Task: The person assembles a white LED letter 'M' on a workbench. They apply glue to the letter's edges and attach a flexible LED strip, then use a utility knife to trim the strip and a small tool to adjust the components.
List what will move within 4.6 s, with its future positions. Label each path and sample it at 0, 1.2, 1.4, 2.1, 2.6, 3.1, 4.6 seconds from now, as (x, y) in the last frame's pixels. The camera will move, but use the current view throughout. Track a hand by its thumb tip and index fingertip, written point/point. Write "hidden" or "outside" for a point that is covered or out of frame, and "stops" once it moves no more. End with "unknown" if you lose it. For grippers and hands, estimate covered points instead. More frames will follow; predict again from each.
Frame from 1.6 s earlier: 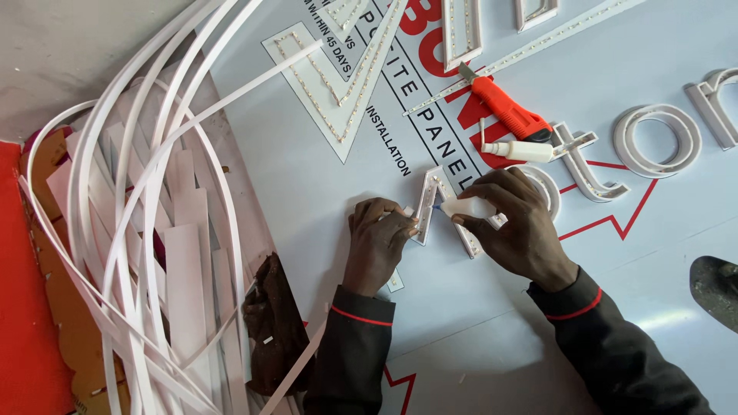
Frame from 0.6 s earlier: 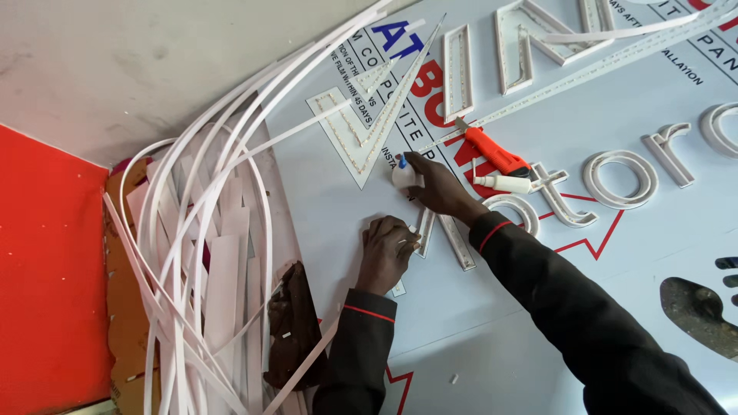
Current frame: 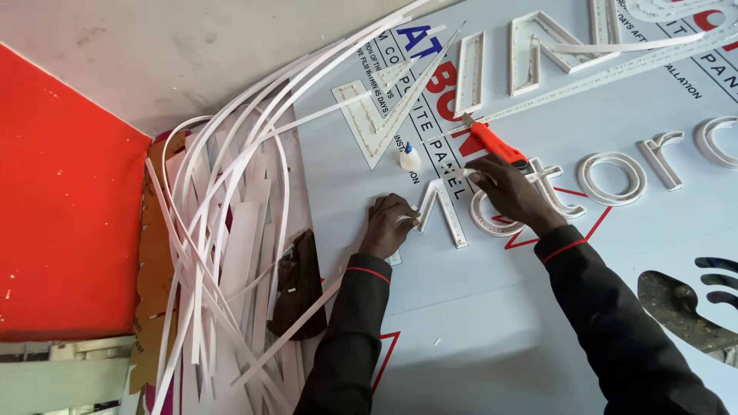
glue bottle with blue nozzle: (409, 159) (409, 159) (409, 159) (409, 159) (409, 159) (407, 161) (432, 203)
small white spray bottle: (484, 176) (445, 198) (445, 197) (488, 188) (468, 152) stops
long white flexible edging strip: (294, 329) (305, 332) (306, 332) (309, 335) (309, 338) (302, 345) (317, 138)
left hand: (413, 221)/(415, 220) (414, 222)/(416, 220) (413, 222)/(416, 220) (411, 229)/(419, 222) (407, 232)/(418, 222) (394, 229)/(396, 222) (397, 211)/(405, 212)
right hand: (470, 173)/(466, 167) (431, 200)/(448, 206) (434, 192)/(445, 206) (477, 182)/(483, 189) (460, 157)/(460, 141) (404, 177)/(407, 155) (429, 211)/(435, 198)

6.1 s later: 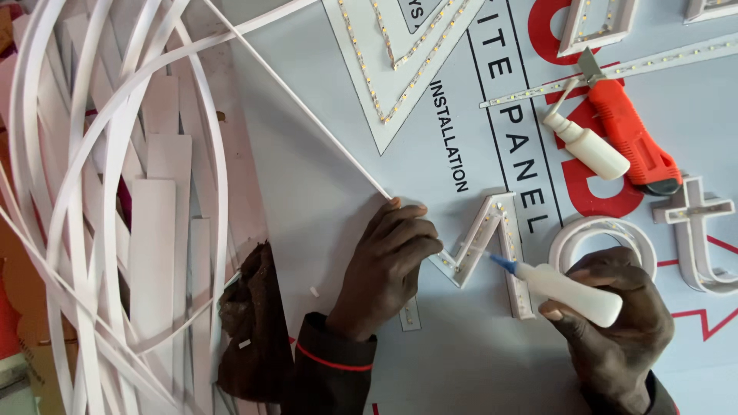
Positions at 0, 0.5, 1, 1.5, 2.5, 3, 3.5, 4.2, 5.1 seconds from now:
glue bottle with blue nozzle: (567, 294) (535, 313) (534, 312) (514, 328) (435, 313) (544, 261) (433, 156) stops
small white spray bottle: (592, 148) (592, 148) (592, 148) (592, 148) (592, 148) (592, 148) (592, 148) (513, 309) (506, 283)
long white flexible edging strip: (302, 106) (302, 113) (306, 118) (304, 119) (286, 94) (268, 83) stops
left hand: (417, 239)/(438, 251) (413, 238)/(436, 255) (416, 239)/(436, 254) (417, 238)/(433, 255) (419, 235)/(436, 247) (425, 235)/(441, 245) (426, 235)/(443, 245) (425, 234)/(438, 241) (433, 239)/(439, 241)
right hand: (547, 308)/(577, 280) (510, 315)/(536, 294) (509, 315)/(534, 295) (494, 330)/(515, 317) (453, 334)/(427, 317) (519, 270)/(569, 252) (485, 167)/(490, 114) (479, 312)/(494, 296) (478, 290)/(502, 289)

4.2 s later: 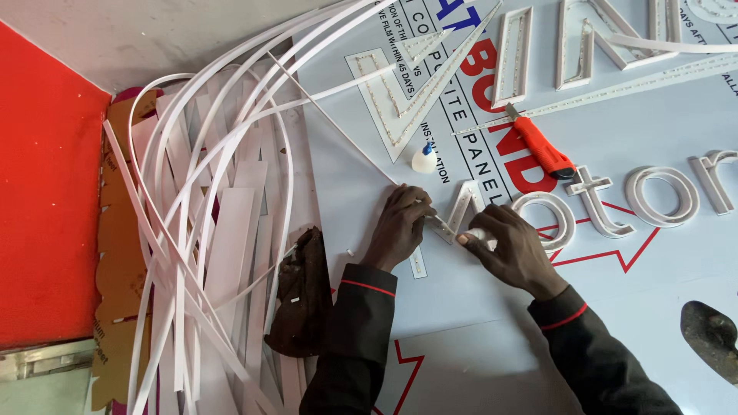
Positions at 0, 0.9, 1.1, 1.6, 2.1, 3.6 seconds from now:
small white spray bottle: (482, 239) (476, 224) (468, 219) (468, 221) (479, 203) (516, 147)
long white flexible edging strip: (332, 120) (332, 120) (333, 121) (332, 121) (332, 121) (348, 103)
left hand: (423, 215)/(432, 217) (429, 217)/(433, 218) (423, 215)/(433, 215) (418, 215)/(435, 215) (418, 215)/(434, 215) (410, 190)/(417, 192)
right hand: (460, 237)/(470, 235) (457, 218)/(474, 231) (448, 208)/(465, 223) (450, 220)/(468, 224) (465, 196)/(476, 205) (471, 196)/(462, 180)

